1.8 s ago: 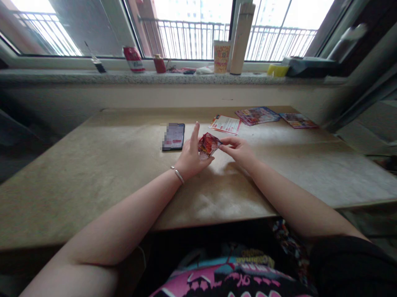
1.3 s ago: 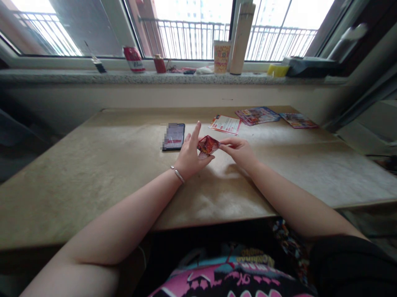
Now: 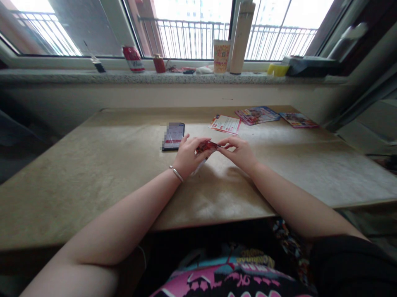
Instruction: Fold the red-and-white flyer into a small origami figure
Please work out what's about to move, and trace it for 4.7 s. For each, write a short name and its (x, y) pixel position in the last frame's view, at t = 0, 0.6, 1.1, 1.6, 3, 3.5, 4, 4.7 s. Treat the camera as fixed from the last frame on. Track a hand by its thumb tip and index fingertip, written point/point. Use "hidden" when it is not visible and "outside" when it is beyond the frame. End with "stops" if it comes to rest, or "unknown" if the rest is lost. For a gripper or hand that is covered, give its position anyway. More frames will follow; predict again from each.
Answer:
left hand: (211, 151)/(210, 141) (209, 147)/(210, 146) (208, 147)/(210, 145) (207, 146)/(209, 143) (206, 143)/(206, 143) (209, 145)/(209, 146) stops

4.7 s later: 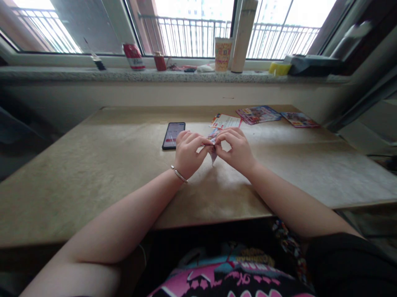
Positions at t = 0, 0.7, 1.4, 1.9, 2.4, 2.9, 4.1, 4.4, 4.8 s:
folded red-and-white flyer: (213, 148) (212, 148) (213, 147) (210, 134) (213, 141) (212, 142) (214, 146) stops
left hand: (211, 144)/(210, 146) (210, 144)/(209, 145) (211, 145)/(210, 146) (199, 138)/(202, 138) (200, 145)/(208, 147) (205, 147)/(209, 137) (210, 161)/(214, 158) stops
right hand: (217, 145)/(217, 147) (219, 144)/(218, 145) (219, 145)/(219, 145) (222, 142)/(222, 142) (222, 140)/(229, 129) (225, 145)/(226, 144) (225, 158)/(221, 155) (222, 154)/(219, 153) (226, 158)/(222, 156)

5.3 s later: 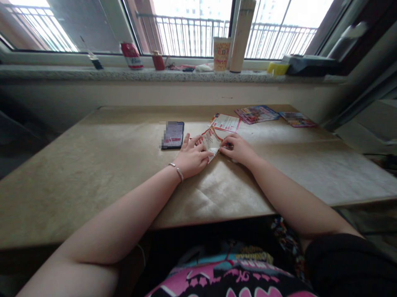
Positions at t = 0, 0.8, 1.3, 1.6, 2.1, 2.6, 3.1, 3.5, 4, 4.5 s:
right hand: (220, 149)/(221, 148) (225, 149)/(226, 149) (231, 149)/(230, 150) (225, 147)/(228, 148) (223, 144)/(227, 133) (225, 141)/(228, 143) (223, 142)/(223, 136) (223, 144)/(223, 139) (224, 144)/(222, 137) (221, 145)/(222, 135)

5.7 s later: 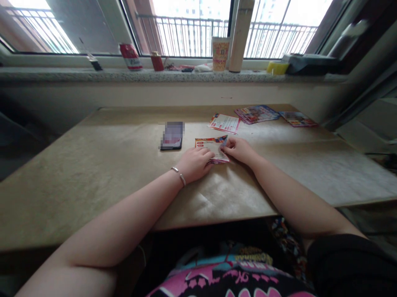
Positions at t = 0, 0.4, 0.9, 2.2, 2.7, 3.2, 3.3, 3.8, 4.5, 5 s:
folded red-and-white flyer: (215, 149) (211, 153) (211, 152) (211, 145) (206, 150) (205, 147) stops
left hand: (213, 164)/(213, 159) (216, 171)/(210, 133) (212, 164)/(206, 128) (210, 156)/(211, 129) (211, 158)/(201, 123) (211, 154)/(204, 128) (212, 155)/(207, 132) (210, 149)/(206, 144) (210, 147)/(210, 147) (210, 146)/(211, 147)
right hand: (221, 149)/(227, 151) (217, 151)/(222, 152) (218, 147)/(216, 146) (219, 143)/(219, 143) (215, 149)/(214, 149) (213, 151)/(211, 148) (213, 151)/(211, 148) stops

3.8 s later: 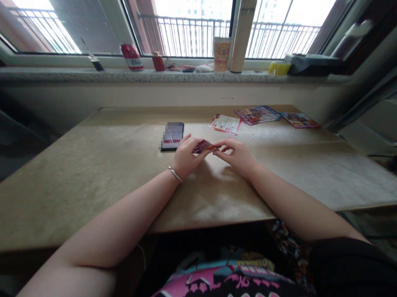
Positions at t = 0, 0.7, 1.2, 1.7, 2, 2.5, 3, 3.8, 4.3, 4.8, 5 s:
left hand: (211, 151)/(206, 145) (210, 149)/(211, 148) (211, 148)/(212, 148) (210, 148)/(212, 147) (208, 147)/(210, 146) (207, 147)/(210, 147) (206, 146)/(207, 139) (209, 147)/(210, 148) (209, 149)/(209, 151) stops

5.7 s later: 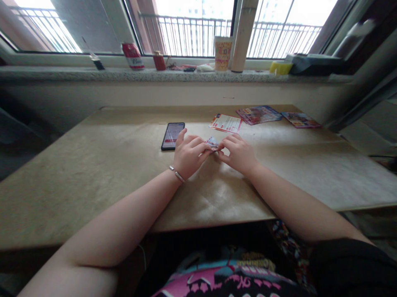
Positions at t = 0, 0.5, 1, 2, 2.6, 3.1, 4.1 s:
left hand: (211, 150)/(210, 152) (210, 150)/(209, 152) (213, 153)/(214, 154) (204, 156)/(208, 134) (209, 154)/(210, 151) (213, 161)/(209, 156) (213, 160)/(215, 158)
right hand: (220, 151)/(220, 152) (223, 149)/(222, 149) (223, 144)/(225, 133) (227, 144)/(229, 144) (229, 149)/(228, 150) (228, 152)/(222, 152) (223, 146)/(226, 143)

